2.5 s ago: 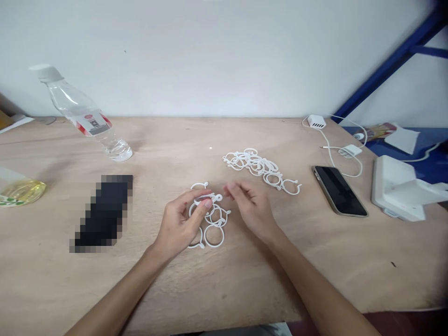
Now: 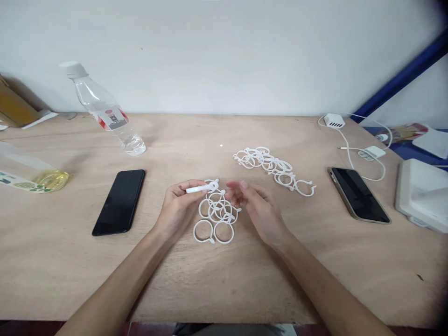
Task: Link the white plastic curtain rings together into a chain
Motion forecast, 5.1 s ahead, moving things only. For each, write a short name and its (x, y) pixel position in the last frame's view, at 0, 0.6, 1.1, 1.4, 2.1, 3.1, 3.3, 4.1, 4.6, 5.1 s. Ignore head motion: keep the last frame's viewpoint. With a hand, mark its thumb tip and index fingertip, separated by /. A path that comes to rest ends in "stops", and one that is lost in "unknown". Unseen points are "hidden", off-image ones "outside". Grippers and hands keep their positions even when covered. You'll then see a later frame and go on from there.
white plastic curtain ring: (200, 189) (216, 194) (222, 192) (223, 192) (214, 193) hidden hidden hidden hidden hidden
white plastic curtain ring: hidden hidden hidden hidden hidden (217, 186) (214, 189) (217, 186) (217, 195) hidden
left hand: (212, 190)/(208, 186) (226, 193)/(233, 200) (220, 188)/(222, 208) (220, 188)/(218, 210) (220, 195)/(220, 190) (226, 202)/(214, 175) (224, 200)/(212, 173) (218, 189)/(220, 200) (226, 198)/(230, 195) (222, 206)/(224, 183)
right hand: (240, 182)/(227, 186) (228, 190)/(225, 198) (236, 184)/(226, 200) (242, 181)/(230, 191) (249, 173)/(248, 164) (226, 182)/(223, 190) (223, 185)/(221, 193) (236, 176)/(226, 182) (229, 182)/(232, 198) (257, 168)/(264, 164)

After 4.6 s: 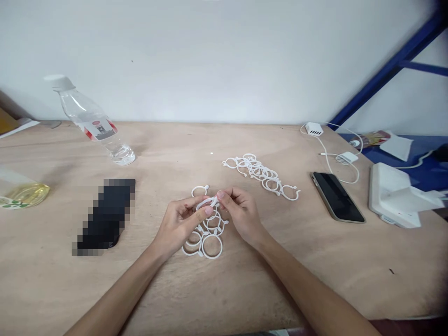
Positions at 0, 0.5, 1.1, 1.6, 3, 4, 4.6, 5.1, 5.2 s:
white plastic curtain ring: hidden hidden (256, 168) (239, 183) (240, 185) (210, 200) (209, 195) stops
left hand: (215, 207)/(219, 203) (212, 214)/(213, 191) (213, 215)/(215, 196) (214, 215)/(215, 198) (233, 208)/(240, 205) (219, 210)/(213, 190) (205, 191)/(211, 190) (207, 195)/(215, 194) (208, 195)/(215, 193)
right hand: (217, 191)/(221, 206) (245, 175)/(252, 171) (255, 167)/(256, 166) (242, 180)/(240, 177) (238, 188)/(236, 183) (219, 192)/(218, 204) (222, 187)/(216, 199) (216, 191)/(219, 202) (220, 187)/(218, 199)

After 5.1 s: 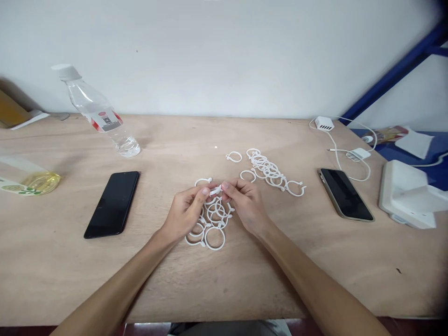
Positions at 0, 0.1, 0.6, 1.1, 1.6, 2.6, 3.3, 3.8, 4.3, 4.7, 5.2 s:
white plastic curtain ring: (248, 176) (248, 176) (249, 175) (211, 188) (205, 187) (200, 186) hidden hidden hidden hidden hidden
white plastic curtain ring: (234, 156) (234, 156) (234, 156) (234, 156) (234, 156) (233, 157) (209, 184) (215, 190) stops
left hand: (211, 188)/(219, 187) (211, 187)/(219, 186) (206, 182)/(214, 183) (214, 193)/(212, 175) (210, 185)/(208, 180) (207, 183)/(206, 181) (200, 177)/(212, 185) (215, 196)/(215, 192) (213, 189)/(221, 184) (215, 191)/(221, 186) (213, 193)/(214, 185)
right hand: (220, 184)/(223, 195) (224, 180)/(222, 192) (250, 181)/(253, 177) (221, 195)/(219, 188) (216, 187)/(213, 200) (232, 165)/(232, 162) (218, 185)/(219, 196) (221, 180)/(216, 181) (228, 176)/(219, 183) (226, 179)/(221, 184) (253, 173)/(250, 169)

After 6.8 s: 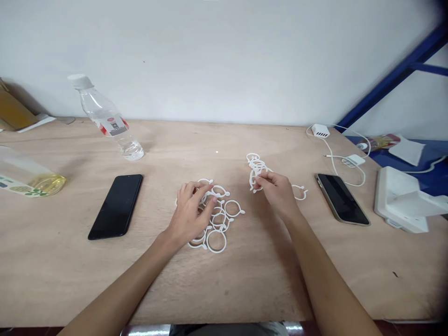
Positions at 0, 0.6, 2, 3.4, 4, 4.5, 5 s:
white plastic curtain ring: (255, 181) (250, 182) (218, 188) hidden hidden hidden hidden
white plastic curtain ring: hidden hidden hidden (258, 170) (213, 186) (218, 194) (217, 192)
left hand: (213, 198)/(215, 186) (251, 190)/(242, 194) (221, 201)/(221, 183) (217, 200)/(219, 184) (219, 195)/(213, 177) (220, 199)/(222, 185) (223, 195)/(224, 185)
right hand: (256, 177)/(253, 183) (254, 180)/(253, 188) (225, 188)/(223, 188) (257, 175)/(254, 175) (225, 185)/(221, 193) (225, 185)/(217, 188) (232, 179)/(224, 186)

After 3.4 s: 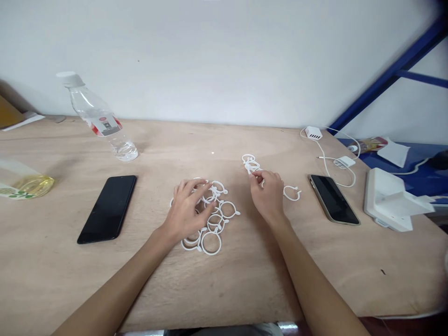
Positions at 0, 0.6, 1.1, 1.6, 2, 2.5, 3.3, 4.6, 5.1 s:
white plastic curtain ring: (253, 172) (208, 188) (213, 196) (212, 193) (210, 197) (209, 197) hidden hidden hidden
white plastic curtain ring: hidden hidden hidden hidden hidden hidden (241, 183) (215, 195) (214, 192)
left hand: (213, 201)/(214, 186) (214, 197)/(208, 179) (215, 200)/(217, 187) (218, 197)/(219, 187) (218, 200)/(220, 192) (217, 201)/(217, 189) (220, 210)/(221, 192) (212, 195)/(223, 194) (210, 194)/(217, 188)
right hand: (253, 176)/(249, 177) (220, 187)/(216, 194) (220, 186)/(212, 190) (227, 181)/(219, 188) (220, 187)/(220, 199) (254, 180)/(252, 176) (241, 175)/(239, 176) (221, 185)/(217, 194) (257, 180)/(255, 178)

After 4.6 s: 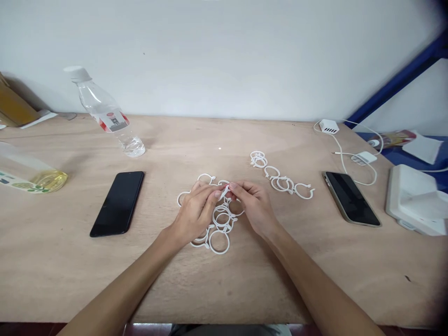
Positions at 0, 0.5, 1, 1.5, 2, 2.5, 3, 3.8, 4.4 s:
white plastic curtain ring: (272, 172) (268, 172) (258, 172) (225, 199) (216, 190) (210, 195) (207, 197) hidden hidden
white plastic curtain ring: hidden hidden hidden (277, 184) (277, 184) (277, 184) (277, 184) (251, 172) (220, 187)
left hand: (220, 192)/(231, 191) (217, 191)/(225, 185) (216, 193)/(222, 182) (225, 203)/(229, 175) (222, 193)/(223, 183) (224, 196)/(210, 198) (219, 196)/(206, 194) (221, 196)/(218, 185) (220, 194)/(222, 178)
right hand: (229, 182)/(225, 191) (266, 176)/(264, 174) (260, 174)/(258, 175) (229, 184)/(232, 201) (237, 177)/(228, 186) (225, 188)/(222, 196) (237, 181)/(235, 189) (251, 178)/(248, 179) (222, 202)/(216, 205)

